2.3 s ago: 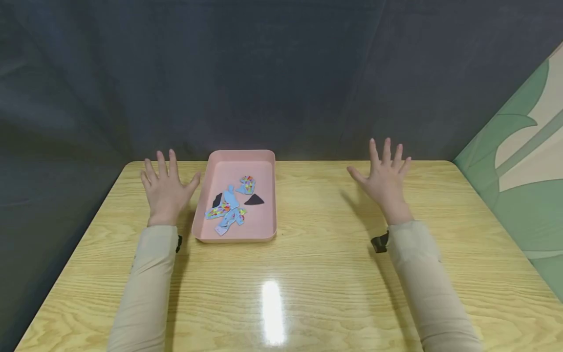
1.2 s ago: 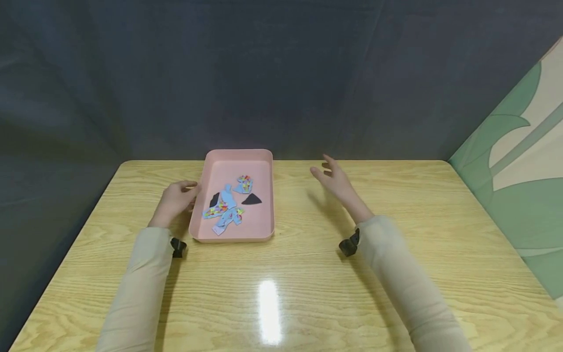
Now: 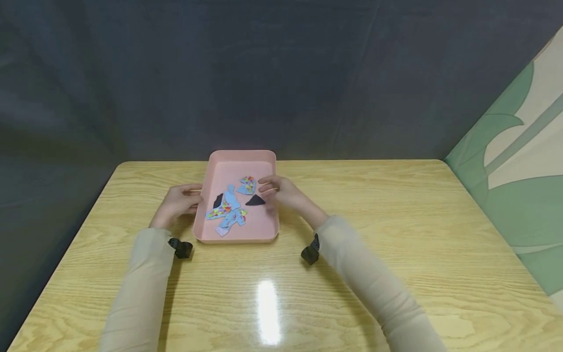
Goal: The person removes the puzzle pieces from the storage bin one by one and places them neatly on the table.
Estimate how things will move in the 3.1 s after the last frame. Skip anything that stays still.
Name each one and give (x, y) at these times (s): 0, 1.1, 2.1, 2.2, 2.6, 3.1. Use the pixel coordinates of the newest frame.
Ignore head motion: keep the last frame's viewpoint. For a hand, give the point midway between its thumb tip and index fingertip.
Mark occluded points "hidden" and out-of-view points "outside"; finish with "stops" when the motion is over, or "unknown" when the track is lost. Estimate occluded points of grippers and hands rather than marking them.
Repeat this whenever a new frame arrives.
pink plastic storage bin: (239, 197) (258, 196) (267, 199) stops
small blue puzzle piece: hidden hidden (262, 205) (264, 200) (272, 187) (296, 175)
left hand: (209, 191) (228, 193) (235, 194) (235, 194) (235, 194) (236, 189)
right hand: (270, 191) (259, 217) (269, 207) (271, 202) (284, 187) (307, 176)

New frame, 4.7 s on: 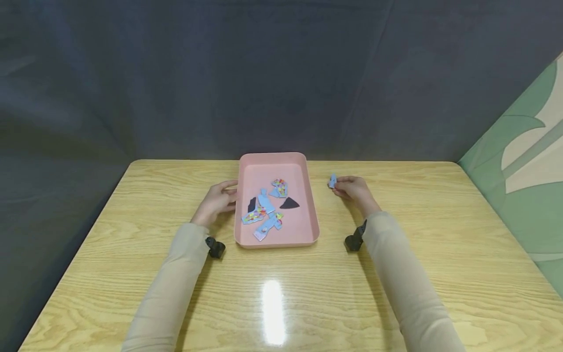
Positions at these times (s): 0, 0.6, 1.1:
right hand: (342, 182) (343, 180) (314, 175)

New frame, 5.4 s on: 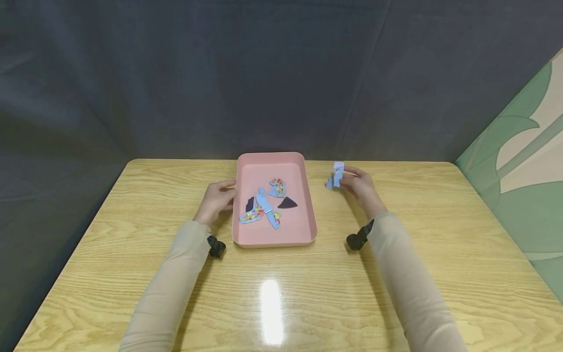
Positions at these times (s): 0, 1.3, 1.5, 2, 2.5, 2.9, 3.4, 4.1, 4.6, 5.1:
long blue puzzle piece with lilac end: (338, 174) (347, 182) stops
blue puzzle piece with yellow patch: (274, 220) (274, 220) (274, 220) (274, 220) (274, 220) (274, 220) (274, 219) (275, 221) (275, 218) (278, 207)
right hand: (348, 173) (357, 180) (360, 180) (344, 174) (302, 183) (285, 205) (282, 215) (280, 219) (281, 217) (286, 207)

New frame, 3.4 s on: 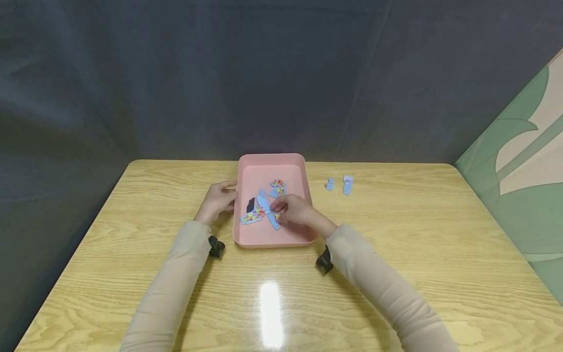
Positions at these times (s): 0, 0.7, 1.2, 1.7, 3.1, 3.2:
blue puzzle piece with yellow patch: (274, 220) (275, 222) (276, 218) (278, 207) (309, 178) (314, 177)
right hand: (282, 216) (281, 219) (281, 218) (286, 208) (319, 174) (324, 174)

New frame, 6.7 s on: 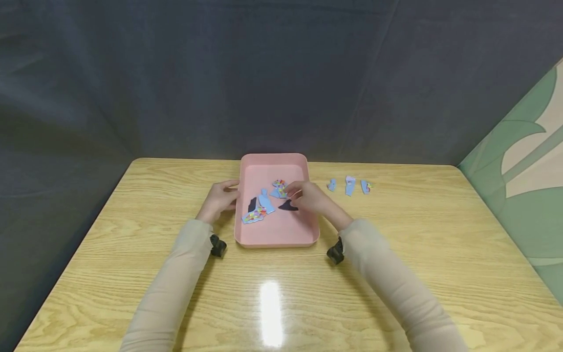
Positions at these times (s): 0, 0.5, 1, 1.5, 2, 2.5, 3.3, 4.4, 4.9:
triangular blue puzzle piece with black back: (288, 206) (288, 205) (287, 208) (286, 217) (285, 216) (283, 201) (294, 185) (323, 174) (338, 174)
right hand: (296, 198) (294, 202) (295, 208) (292, 218) (292, 220) (293, 204) (303, 182) (332, 172) (350, 171)

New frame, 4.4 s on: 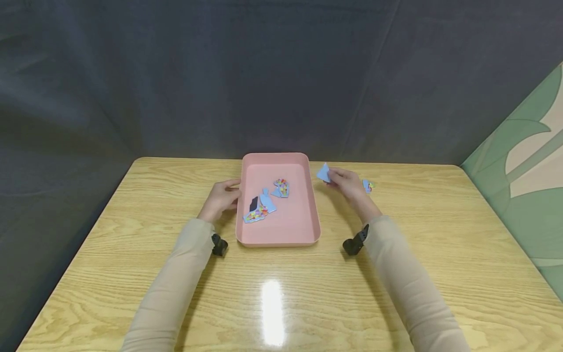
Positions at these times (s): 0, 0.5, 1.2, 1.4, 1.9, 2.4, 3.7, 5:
triangular blue puzzle piece with black back: (325, 174) (340, 173) (371, 179) (379, 181) (386, 186) stops
right hand: (334, 171) (351, 171) (381, 177) (389, 181) (397, 187) (399, 186) (318, 175) (276, 201)

